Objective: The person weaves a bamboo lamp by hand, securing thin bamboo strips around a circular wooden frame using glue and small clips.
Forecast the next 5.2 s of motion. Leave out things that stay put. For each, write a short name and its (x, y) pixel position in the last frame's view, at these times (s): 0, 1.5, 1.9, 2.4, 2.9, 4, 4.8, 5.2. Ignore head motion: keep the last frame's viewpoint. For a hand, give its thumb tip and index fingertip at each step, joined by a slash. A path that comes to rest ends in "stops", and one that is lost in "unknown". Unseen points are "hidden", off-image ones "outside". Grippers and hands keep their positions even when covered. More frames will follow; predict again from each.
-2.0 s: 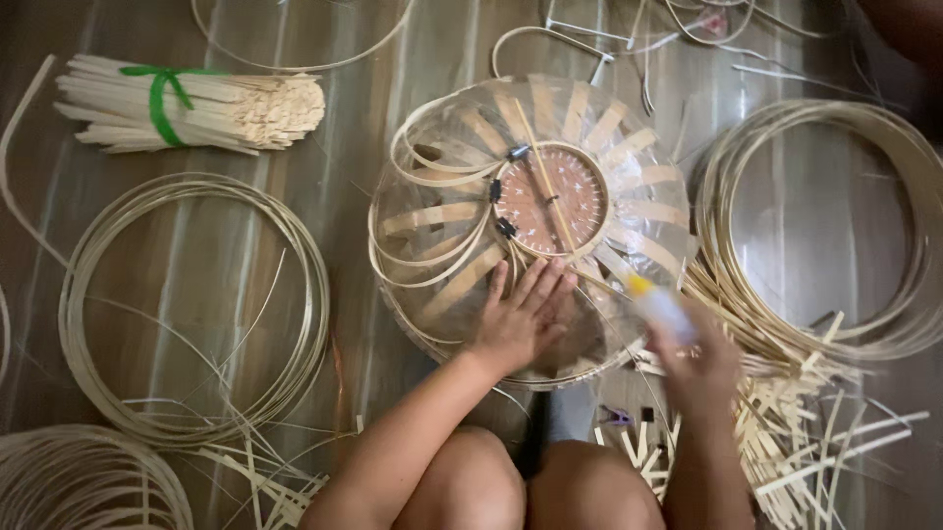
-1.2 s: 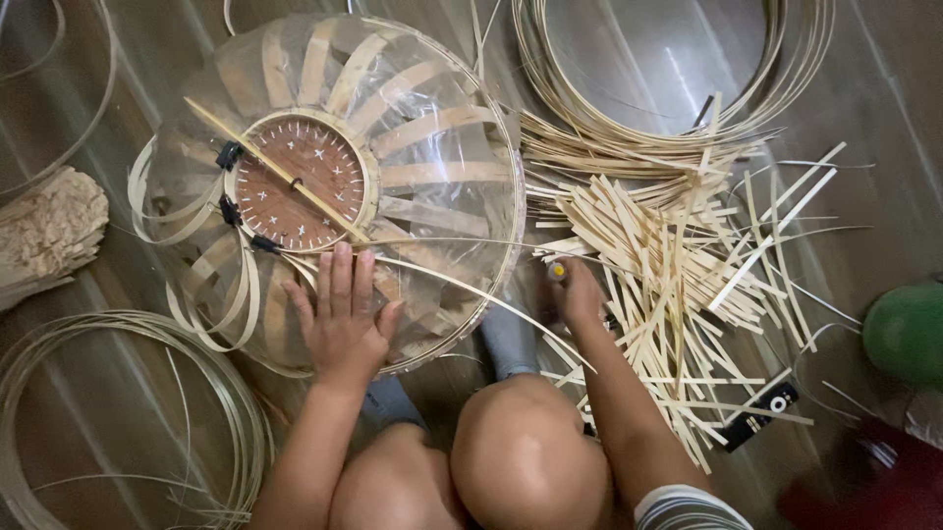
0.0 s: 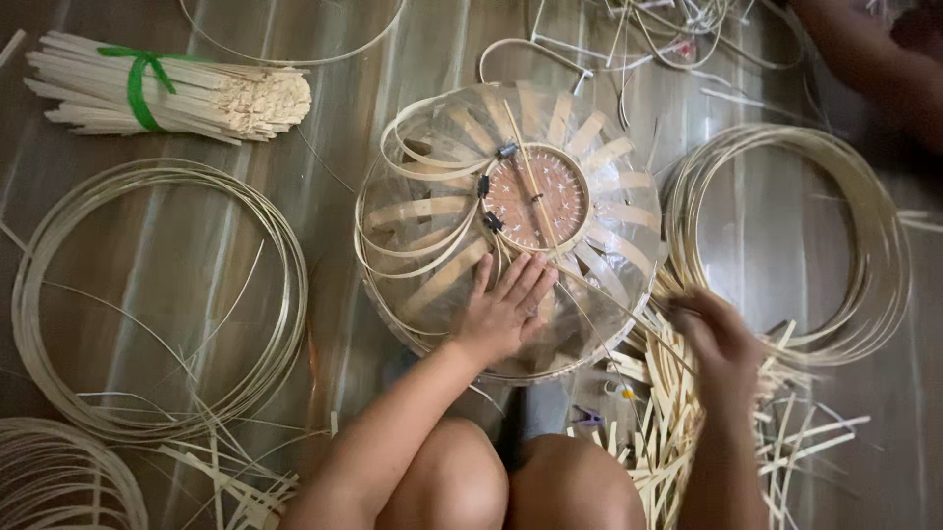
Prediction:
thin bamboo strip: (631, 312) (586, 330) (589, 329) (584, 325) (588, 322) (621, 317) (613, 294) (613, 294)
left hand: (545, 320)/(553, 272) (543, 330)/(547, 281) (544, 328)/(548, 279) (545, 328)/(552, 275) (550, 327)/(555, 275) (550, 323)/(554, 275) (398, 337)/(379, 315) (435, 356)/(427, 350)
right hand: (687, 321)/(693, 297) (518, 248)/(519, 230) (519, 246)/(520, 227) (521, 253)/(528, 217) (522, 244)/(525, 229) (604, 399)/(608, 359) (514, 405)/(508, 391) (483, 386)/(457, 361)

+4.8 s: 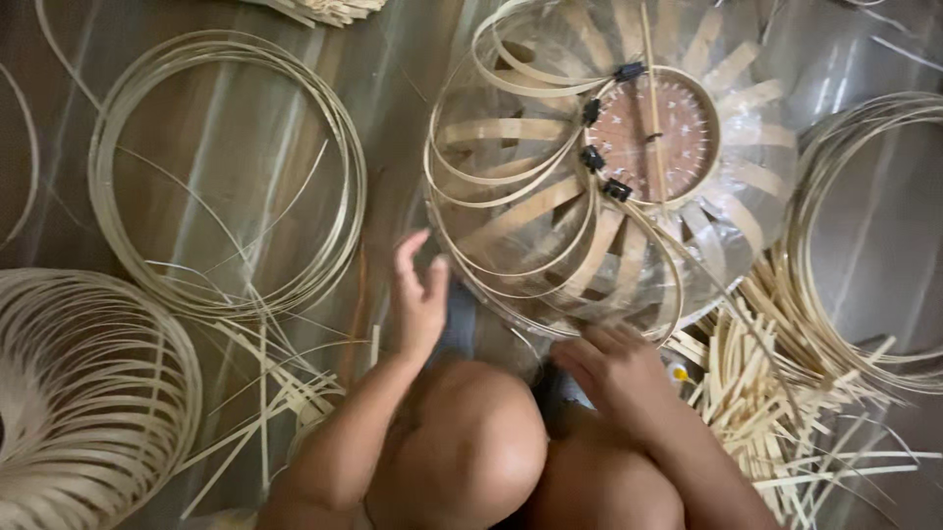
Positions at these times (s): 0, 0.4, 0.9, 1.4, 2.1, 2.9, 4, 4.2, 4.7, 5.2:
round bamboo lamp frame: (611, 165) (608, 168) (606, 161) (611, 163) (631, 149) (637, 148) (634, 163) (626, 163) stops
thin bamboo strip: (673, 272) (626, 253) (610, 244) (609, 244) (660, 213) (693, 229) (692, 238) (710, 230) (705, 229) (732, 229)
thin bamboo strip: (722, 291) (722, 291) (722, 291) (722, 291) (722, 291) (722, 291) (738, 244) (700, 241) (695, 237) (731, 236)
left hand: (450, 267)/(434, 240) (481, 291)/(472, 282) (482, 285)/(476, 280) (486, 284)/(474, 271) (499, 250)/(499, 255) (493, 243)/(492, 244) (515, 279)/(517, 268) (512, 278)/(518, 267) (512, 277)/(519, 267) (507, 278)/(504, 262)
right hand: (568, 365)/(564, 350) (532, 335)/(509, 304) (521, 327)/(498, 302) (526, 327)/(506, 301) (545, 301)/(533, 276) (548, 298)/(543, 283) (589, 333)/(590, 321) (574, 316)/(561, 294) (567, 312)/(556, 285) (592, 327)/(586, 297)

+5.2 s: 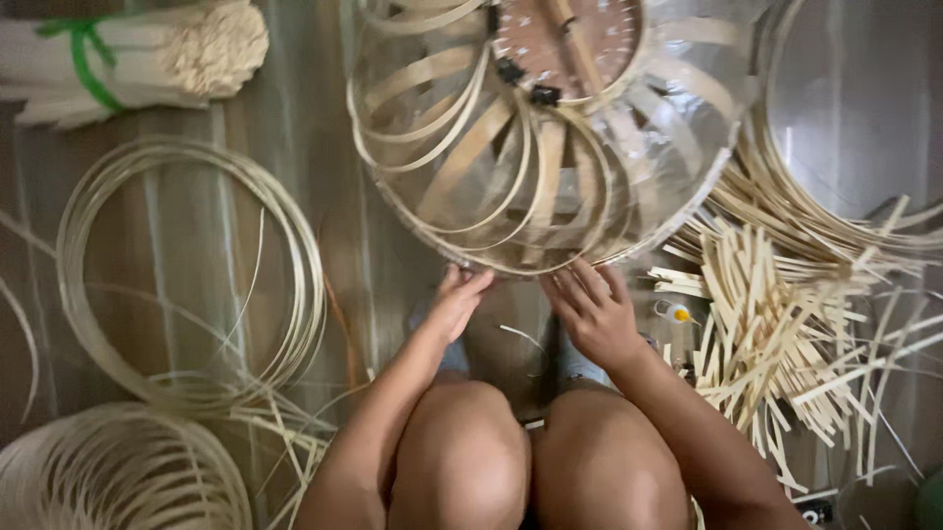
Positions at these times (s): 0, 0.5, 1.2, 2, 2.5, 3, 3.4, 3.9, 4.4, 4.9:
round bamboo lamp frame: (553, 106) (524, 86) (513, 121) (519, 123) (525, 121) (540, 133) stops
thin bamboo strip: (607, 184) (603, 235) (603, 235) (603, 235) (603, 235) hidden hidden hidden hidden hidden
thin bamboo strip: (625, 184) (687, 249) (687, 249) (687, 249) (687, 249) hidden hidden hidden hidden hidden
thin bamboo strip: hidden hidden hidden hidden hidden hidden hidden hidden (782, 310) (771, 256)
left hand: (486, 272)/(481, 255) (454, 262)/(456, 250) (375, 276)/(391, 265) (342, 215)/(356, 207) (358, 287)/(369, 280) (319, 291)/(316, 275) (490, 232)/(482, 197) (520, 168)/(505, 151) (514, 164)/(502, 158) (502, 164)/(493, 158)
right hand: (569, 301)/(548, 275) (649, 235)/(683, 199) (621, 263)/(614, 267) (707, 271)/(718, 262) (712, 229)/(725, 220) (852, 277)/(858, 266) (787, 310)/(787, 285) (652, 300)/(646, 271) (620, 251)/(607, 200) (570, 191)/(559, 163)

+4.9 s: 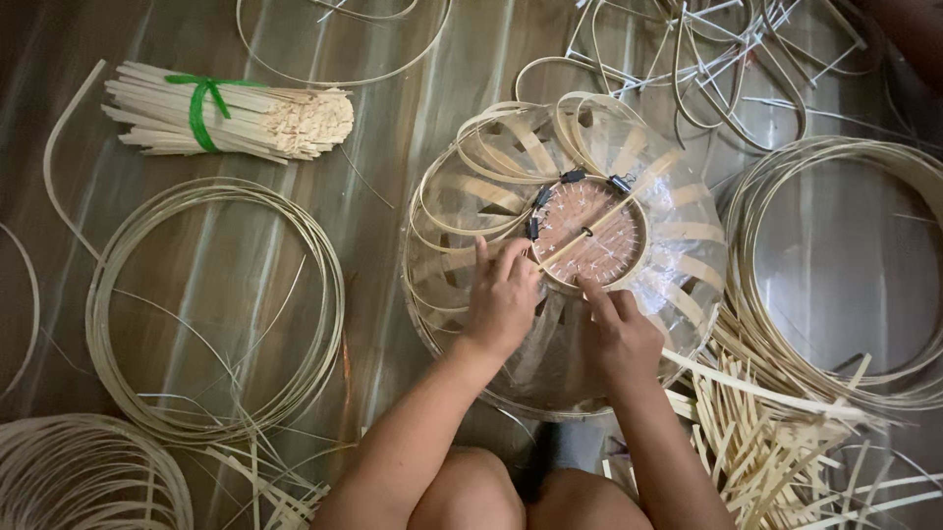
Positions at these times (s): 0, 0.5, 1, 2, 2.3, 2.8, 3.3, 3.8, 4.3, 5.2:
thin bamboo strip: (744, 386) (749, 385) (678, 382) (595, 340) (591, 335) (606, 384) (630, 381) (614, 340) (616, 380) (620, 372)
thin bamboo strip: (751, 392) (757, 396) (684, 401) hidden hidden hidden hidden hidden hidden (708, 381)
left hand: (536, 272)/(530, 266) (534, 262)/(528, 255) (568, 336)/(563, 320) (577, 352)/(584, 306) (579, 354)/(580, 299) (574, 347)/(578, 304) (586, 331)/(591, 288) (603, 306)/(607, 265) (601, 311)/(610, 274) (599, 310)/(608, 277)
right hand: (586, 304)/(582, 280) (590, 315)/(588, 280) (569, 358)/(576, 295) (604, 376)/(600, 346) (594, 375)/(595, 342) (755, 413)/(737, 409) (667, 382)/(655, 363) (624, 377)/(626, 348) (656, 385)/(651, 366) (631, 284)/(628, 269)

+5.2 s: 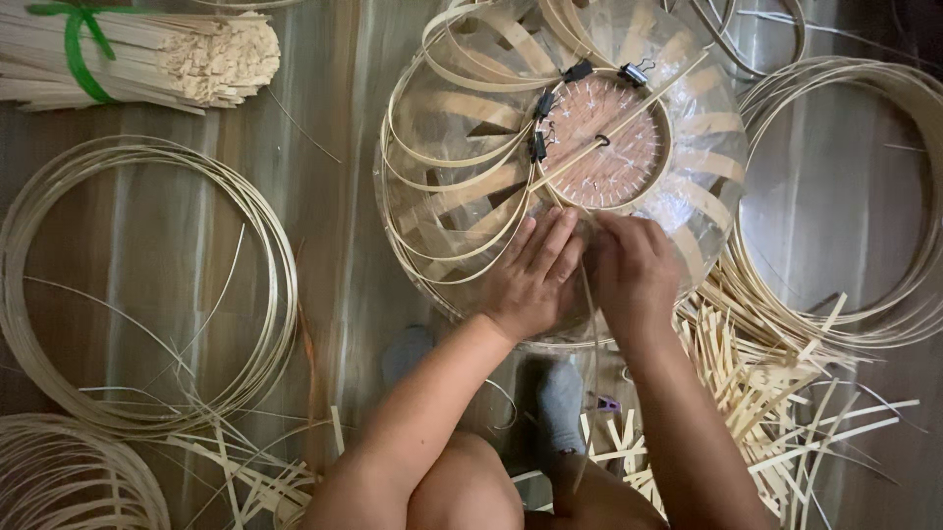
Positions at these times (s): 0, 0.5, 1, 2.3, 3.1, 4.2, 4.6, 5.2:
glue bottle with yellow cap: (627, 375) (627, 375) hidden hidden hidden (643, 381) (816, 405) (621, 270)
thin bamboo strip: (595, 339) (593, 341) (593, 341) (593, 339) (593, 339) (599, 360) (594, 359) (592, 369)
thin bamboo strip: (693, 346) (626, 266) (614, 265) (628, 279) (627, 277) (652, 317) (654, 323) hidden
right hand: (607, 237)/(605, 220) (616, 262)/(617, 243) (608, 261)/(609, 242) (609, 259)/(605, 243) (607, 259)/(604, 241) (647, 401)/(669, 376) (795, 388)/(807, 392) (605, 287)/(633, 250)

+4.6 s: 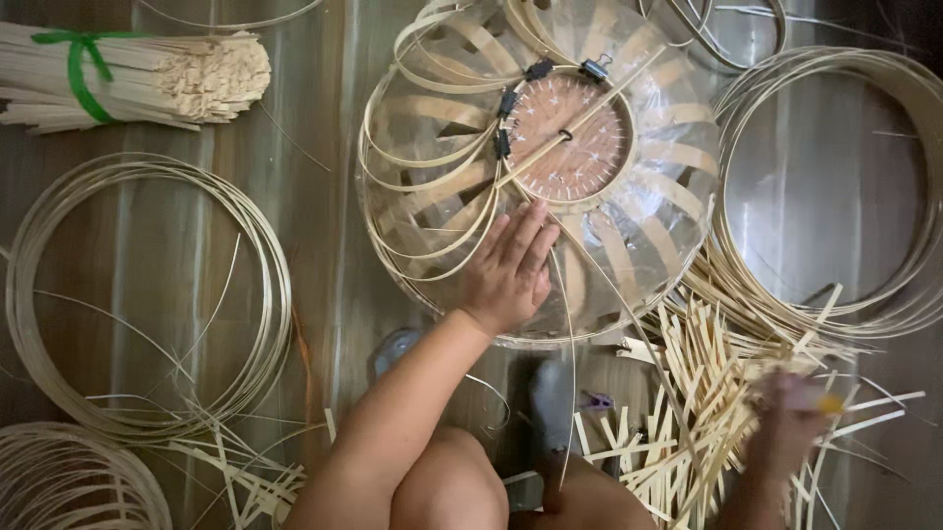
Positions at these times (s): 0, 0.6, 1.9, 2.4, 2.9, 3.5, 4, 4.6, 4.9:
glue bottle with yellow cap: (803, 397) (590, 257) (571, 244) (566, 238) (591, 241) (679, 394) (666, 376) hidden hidden
thin bamboo strip: (570, 346) (568, 355) (570, 351) (573, 351) (572, 346) (581, 363) (595, 353) (586, 310) (586, 314)
thin bamboo strip: (626, 309) hidden hidden hidden hidden (650, 327) (651, 316) hidden hidden
left hand: (542, 266)/(553, 222) (551, 268)/(550, 228) (547, 268)/(546, 225) (547, 269)/(548, 224) (552, 266)/(550, 224) (545, 268)/(558, 225) (557, 263)/(562, 223) stops
right hand: (779, 379)/(793, 384) (575, 273)/(598, 235) (555, 252)/(580, 220) (550, 247)/(574, 213) (573, 253)/(604, 219) (663, 394)/(678, 387) (656, 415)/(669, 403) (683, 154)/(702, 122) (622, 67)/(641, 36)

